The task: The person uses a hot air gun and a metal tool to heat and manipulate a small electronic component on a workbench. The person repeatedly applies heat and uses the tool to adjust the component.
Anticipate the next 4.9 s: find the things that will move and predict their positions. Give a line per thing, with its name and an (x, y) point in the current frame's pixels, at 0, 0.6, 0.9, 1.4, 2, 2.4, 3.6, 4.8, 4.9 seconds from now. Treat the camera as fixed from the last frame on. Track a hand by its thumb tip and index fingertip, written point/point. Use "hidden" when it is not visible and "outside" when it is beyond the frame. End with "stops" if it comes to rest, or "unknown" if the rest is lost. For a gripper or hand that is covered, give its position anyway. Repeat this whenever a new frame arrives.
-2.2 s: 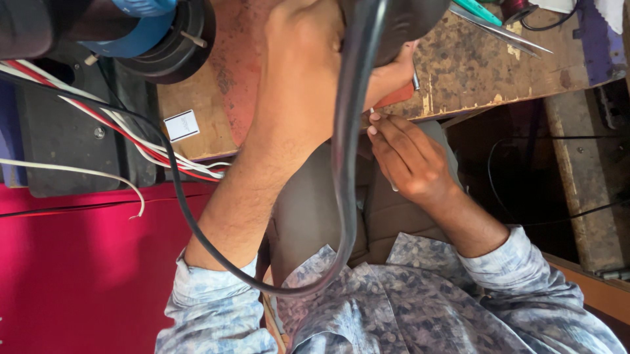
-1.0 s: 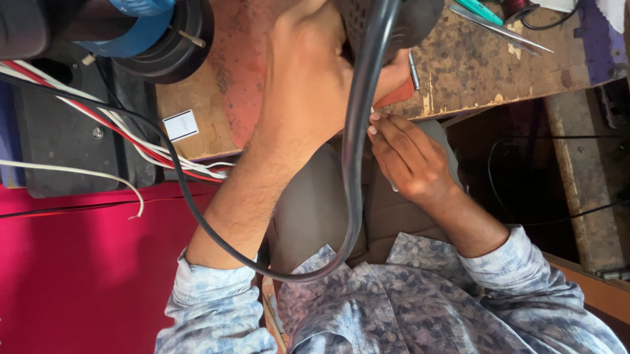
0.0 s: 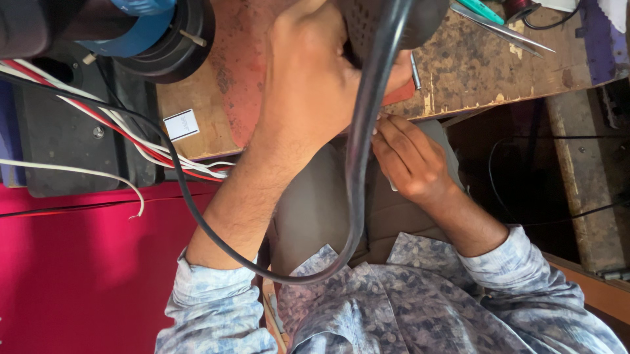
left hand: (402, 54)/(353, 42) (398, 49)/(352, 38) (400, 55)/(354, 41) (404, 55)/(363, 32) (401, 62)/(364, 42) (400, 48)/(360, 33) (406, 53)/(360, 36) (411, 60)/(346, 43) (410, 56)/(346, 45)

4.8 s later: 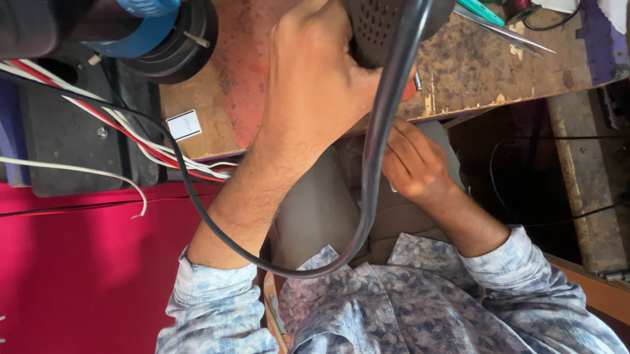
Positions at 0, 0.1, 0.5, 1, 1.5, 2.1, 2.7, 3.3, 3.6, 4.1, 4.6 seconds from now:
left hand: (410, 59)/(345, 43) (409, 55)/(345, 45) (409, 73)/(356, 46) (398, 52)/(351, 36) (406, 62)/(364, 36) (408, 62)/(366, 36) (407, 69)/(374, 42) (406, 62)/(366, 39) (400, 51)/(345, 42) (409, 56)/(368, 31) (406, 67)/(362, 40)

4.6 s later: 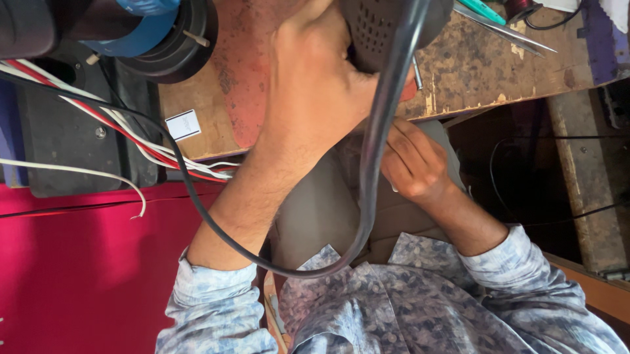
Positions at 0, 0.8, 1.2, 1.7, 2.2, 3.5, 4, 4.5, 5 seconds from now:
left hand: (405, 65)/(361, 37) (409, 59)/(370, 29) (404, 67)/(364, 28) (417, 61)/(367, 24) (409, 56)/(363, 26) (406, 54)/(353, 33) (413, 63)/(360, 31) (405, 54)/(345, 42) (413, 55)/(354, 38)

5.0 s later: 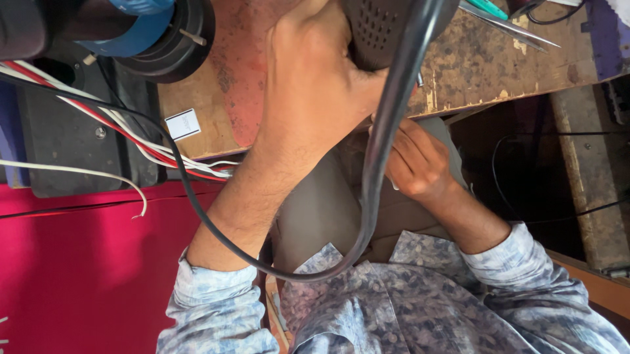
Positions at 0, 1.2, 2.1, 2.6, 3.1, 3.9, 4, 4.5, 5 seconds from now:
black hot air gun: (398, 26) (399, 25) (398, 27) (397, 27) (363, 33) (51, 283) (52, 284) (90, 111) (298, 22)
thin metal tool: hidden hidden hidden hidden hidden (107, 296) (107, 296) (221, 201) (334, 107)
left hand: (414, 53)/(354, 36) (419, 51)/(356, 29) (426, 46)/(354, 35) (425, 50)/(355, 37) (384, 81)/(347, 48) (206, 95)/(159, 107) (208, 97)/(159, 109) (239, 79)/(180, 100) (338, 51)/(308, 32)
right hand: (380, 135)/(379, 126) (380, 135)/(379, 126) (379, 130)/(378, 124) (381, 131)/(377, 124) (368, 143)/(366, 138) (152, 308)/(130, 301) (150, 308)/(129, 303) (272, 171)/(253, 163) (342, 135)/(339, 123)

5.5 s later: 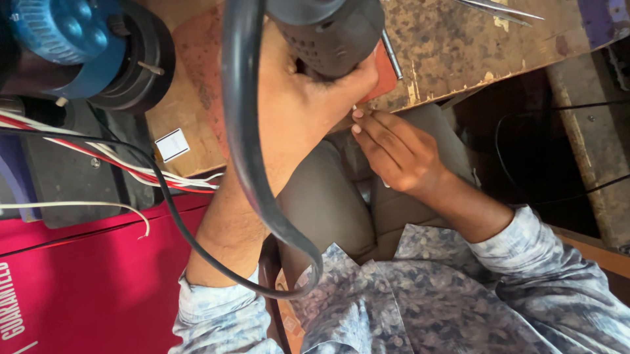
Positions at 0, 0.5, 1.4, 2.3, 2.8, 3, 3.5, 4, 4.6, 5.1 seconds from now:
black hot air gun: (328, 29) (344, 35) (356, 36) stops
left hand: (371, 55)/(337, 24) (365, 56)/(329, 20) (370, 60)/(311, 63) (369, 58)/(315, 56) (374, 61)/(328, 47) (378, 64)/(324, 49) (368, 62)/(321, 54) (374, 60)/(328, 50) (370, 58)/(323, 51) (366, 55)/(312, 63)

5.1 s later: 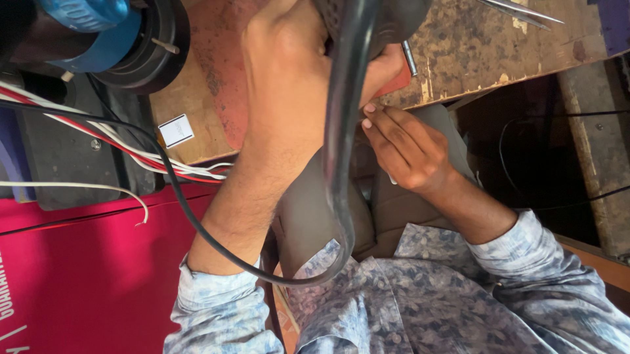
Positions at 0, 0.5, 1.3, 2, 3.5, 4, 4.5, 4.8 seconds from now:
left hand: (384, 41)/(328, 47) (387, 41)/(335, 38) (391, 46)/(341, 43) (390, 48)/(337, 41) (386, 34)/(350, 14) (387, 43)/(346, 22) (388, 48)/(339, 31) (385, 48)/(344, 24)

